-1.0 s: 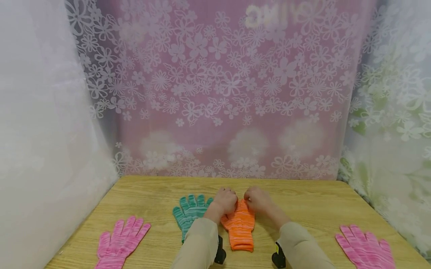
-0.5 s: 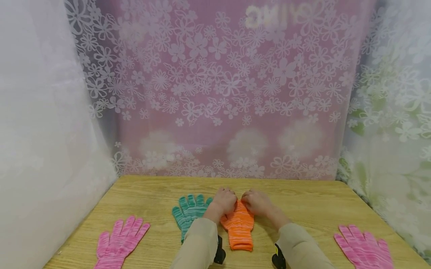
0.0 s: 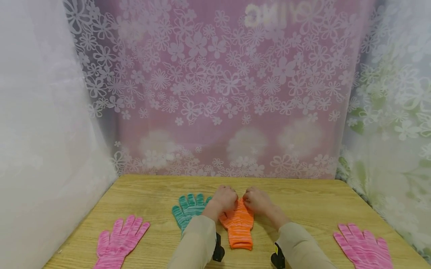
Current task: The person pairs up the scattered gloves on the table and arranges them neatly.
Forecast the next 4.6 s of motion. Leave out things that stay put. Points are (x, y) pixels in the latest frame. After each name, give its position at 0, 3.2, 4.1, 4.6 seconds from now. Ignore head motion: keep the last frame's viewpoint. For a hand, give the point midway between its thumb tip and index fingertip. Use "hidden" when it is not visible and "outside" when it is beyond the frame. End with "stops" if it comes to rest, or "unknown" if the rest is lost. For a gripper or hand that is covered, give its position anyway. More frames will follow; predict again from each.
pink knit glove: (365, 250) hidden (337, 245) (332, 236)
left hand: (239, 204) (248, 243) (245, 239) (187, 228)

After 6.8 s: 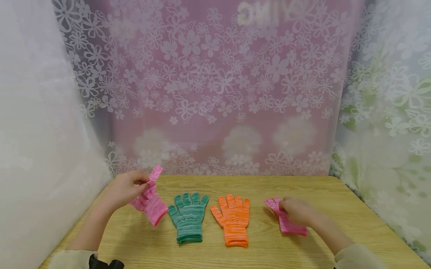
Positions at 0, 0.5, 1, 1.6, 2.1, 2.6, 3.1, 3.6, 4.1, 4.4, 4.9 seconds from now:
pink knit glove: (150, 200) (194, 189) (223, 192) (245, 199) (264, 206) (285, 219) (289, 224) (289, 228) (289, 227) (290, 226) (287, 214)
left hand: (156, 184) (200, 175) (230, 178) (253, 184) (268, 190) (289, 204) (292, 207) (294, 213) (289, 216) (287, 222) (290, 238)
right hand: (288, 212) (286, 218) (285, 223) (296, 232) (300, 228) (302, 227) (303, 224) (300, 227) (301, 223) stops

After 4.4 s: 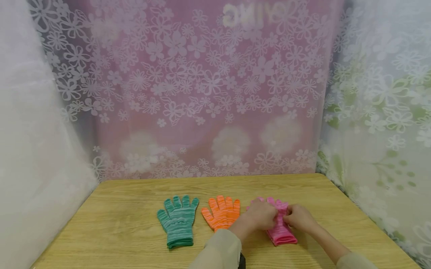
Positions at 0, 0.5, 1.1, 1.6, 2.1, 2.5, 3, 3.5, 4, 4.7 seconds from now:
pink knit glove: (279, 223) (276, 212) (274, 213) stops
left hand: (276, 220) (279, 236) (280, 242) stops
right hand: (291, 219) (290, 220) (289, 205) (287, 205) (286, 201) (286, 202) (288, 208) (287, 217) (286, 220) (290, 221)

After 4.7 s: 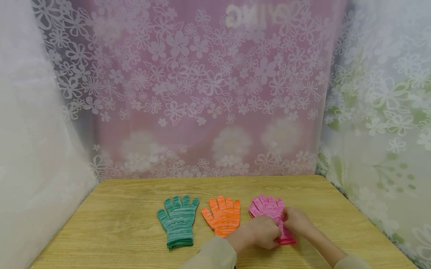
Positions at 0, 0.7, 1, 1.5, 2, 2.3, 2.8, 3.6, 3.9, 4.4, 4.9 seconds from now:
left hand: (278, 242) (278, 242) (278, 240) (260, 219) (260, 222) (259, 222) (260, 222) (259, 223) (260, 222) (266, 222) (285, 249)
right hand: (290, 222) (289, 224) (289, 223) (278, 232) (278, 236) (279, 235) (278, 241) (280, 243) (277, 241) (284, 214) (288, 214)

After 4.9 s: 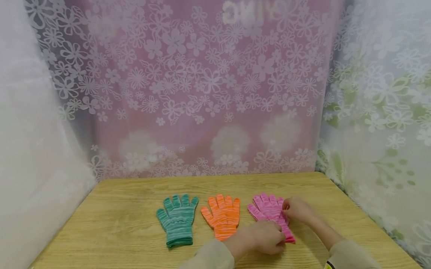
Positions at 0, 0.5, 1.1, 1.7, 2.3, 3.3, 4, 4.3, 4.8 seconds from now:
right hand: (287, 211) (287, 217) (288, 219) (293, 220) (286, 211) (288, 201) (287, 199) (287, 201) (291, 218)

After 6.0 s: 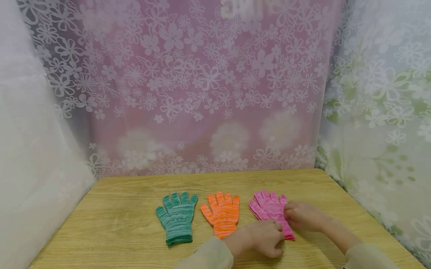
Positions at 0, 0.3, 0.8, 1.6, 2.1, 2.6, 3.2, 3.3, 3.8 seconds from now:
left hand: (282, 247) (282, 247) (281, 247) (280, 248) (279, 248) (279, 247) (278, 248) (278, 248) (275, 229)
right hand: (292, 219) (292, 221) (290, 217) (283, 200) (273, 208) (267, 204) (265, 203) (265, 203) (270, 201)

